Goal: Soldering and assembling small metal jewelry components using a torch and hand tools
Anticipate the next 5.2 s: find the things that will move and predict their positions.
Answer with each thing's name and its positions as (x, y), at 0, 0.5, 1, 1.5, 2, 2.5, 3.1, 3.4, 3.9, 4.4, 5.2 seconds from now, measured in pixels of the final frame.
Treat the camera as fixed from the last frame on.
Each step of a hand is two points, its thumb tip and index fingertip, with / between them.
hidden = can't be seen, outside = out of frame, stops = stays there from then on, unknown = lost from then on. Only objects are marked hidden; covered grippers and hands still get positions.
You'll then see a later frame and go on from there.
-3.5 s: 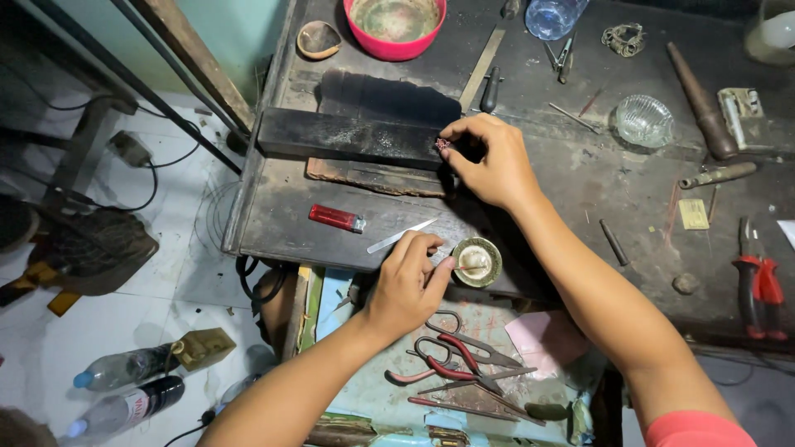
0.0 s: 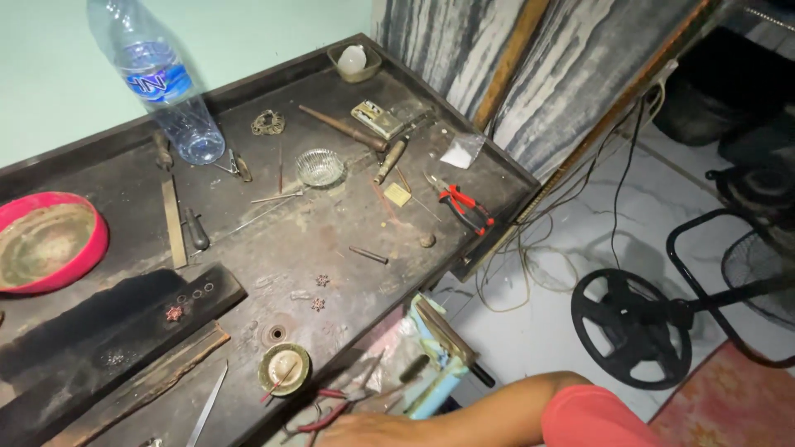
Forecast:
gas soldering torch: hidden hidden outside outside (230, 395) (272, 386) (258, 381) (263, 382) (248, 373) (201, 392) (175, 404)
red lighter: (132, 446) (132, 446) (132, 446) (132, 446) (108, 439) (132, 428) (182, 363) (192, 362) (136, 416) outside outside
dark red-tipped soldering tweezers: outside outside outside outside hidden hidden hidden hidden hidden hidden (281, 384)
light blue wooden drawer: (366, 385) (364, 378) (322, 422) (306, 408) stops
right hand: outside (338, 433)/(323, 432) outside outside outside outside outside/(287, 390) outside/(289, 387) outside/(274, 377) outside/(228, 401) (346, 331)/(339, 300)

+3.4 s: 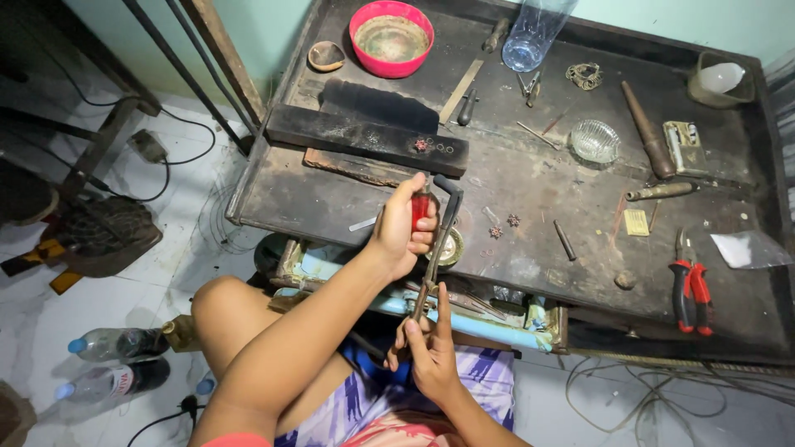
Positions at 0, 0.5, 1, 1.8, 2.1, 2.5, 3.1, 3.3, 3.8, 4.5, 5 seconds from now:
gas soldering torch: (434, 263) (436, 248) (411, 229) (391, 218) (387, 216) (382, 214) (382, 214) (385, 214) (382, 217) (382, 222) (382, 225)
red lighter: (420, 206) (376, 203) (324, 198) stops
left hand: (413, 175)/(425, 211) (372, 208)/(377, 214) (400, 268)/(400, 249) (378, 266)/(371, 241) (377, 263)/(371, 239) (374, 261)/(368, 238) (375, 261)/(368, 239) (377, 261)/(371, 238) (374, 263)/(369, 240) (375, 266)/(369, 245) (374, 268)/(369, 248)
right hand: (408, 329)/(443, 284) (408, 315)/(445, 268) (389, 313)/(413, 251) (506, 295)/(525, 271) stops

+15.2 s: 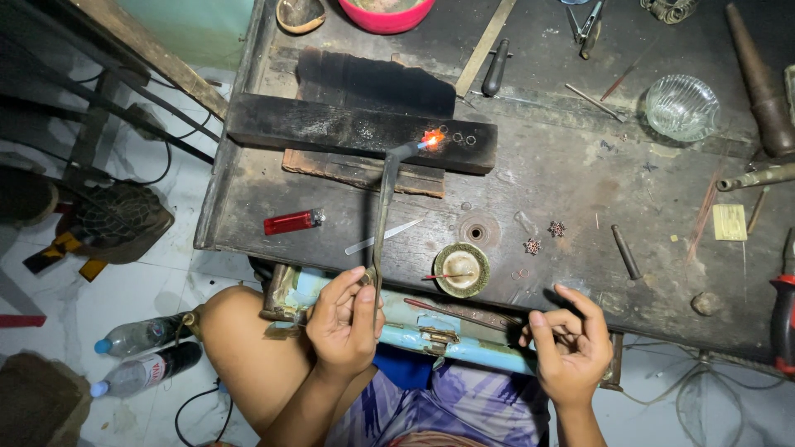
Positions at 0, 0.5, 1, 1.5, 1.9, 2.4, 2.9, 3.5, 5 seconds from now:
gas soldering torch: (379, 236) (386, 238) (388, 241) (388, 241) (391, 240) (430, 252) (430, 255) (430, 255) (390, 229)
left hand: (372, 296)/(362, 271) (378, 296)/(368, 273) (379, 297)/(370, 275) (379, 296)/(371, 275) (380, 295)/(371, 276) (402, 305)/(416, 284) (403, 303)/(420, 283) (406, 304)/(419, 284) (383, 285)/(374, 260)

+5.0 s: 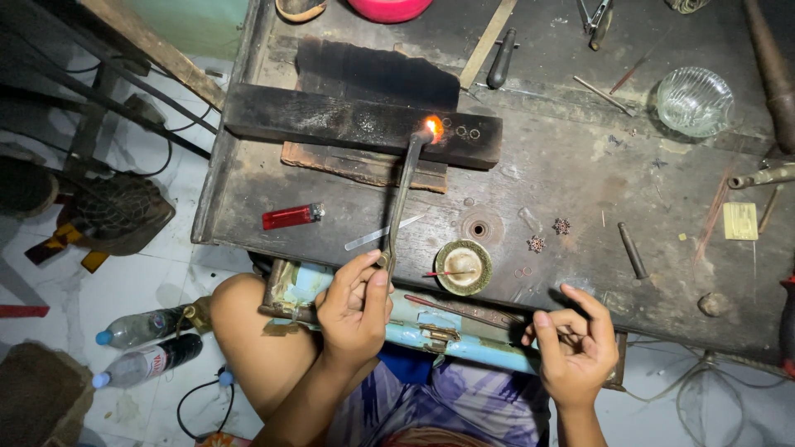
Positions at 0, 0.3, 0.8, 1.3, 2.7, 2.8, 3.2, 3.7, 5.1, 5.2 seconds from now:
flower-shaped metal jewelry piece: (432, 130) (432, 130) (432, 130) (432, 130) (432, 130) (449, 130) (448, 132) (451, 132) (559, 254) (564, 257)
gas soldering torch: (394, 223) (349, 214) (63, 93) (203, 45) hidden hidden hidden hidden hidden hidden
silver tweezers: (381, 232) (381, 232) (381, 232) (381, 232) (407, 110) (409, 113) (413, 113) (412, 114) (485, 203) (484, 203)
dark red-tipped soldering tweezers: (472, 312) (471, 311) (473, 313) (481, 327) (476, 317) stops
left hand: (385, 280)/(377, 255) (342, 282)/(332, 264) (69, 109)/(56, 94) (192, 97)/(190, 103) (389, 121)/(409, 98) (387, 120)/(410, 93) (394, 117)/(415, 93) (389, 121)/(412, 105) (473, 193)/(489, 194) (471, 195)/(488, 195)
right hand: (540, 319)/(567, 289) (539, 318)/(567, 287) (530, 321)/(545, 293) (507, 342)/(509, 329) (503, 339)/(508, 315) stops

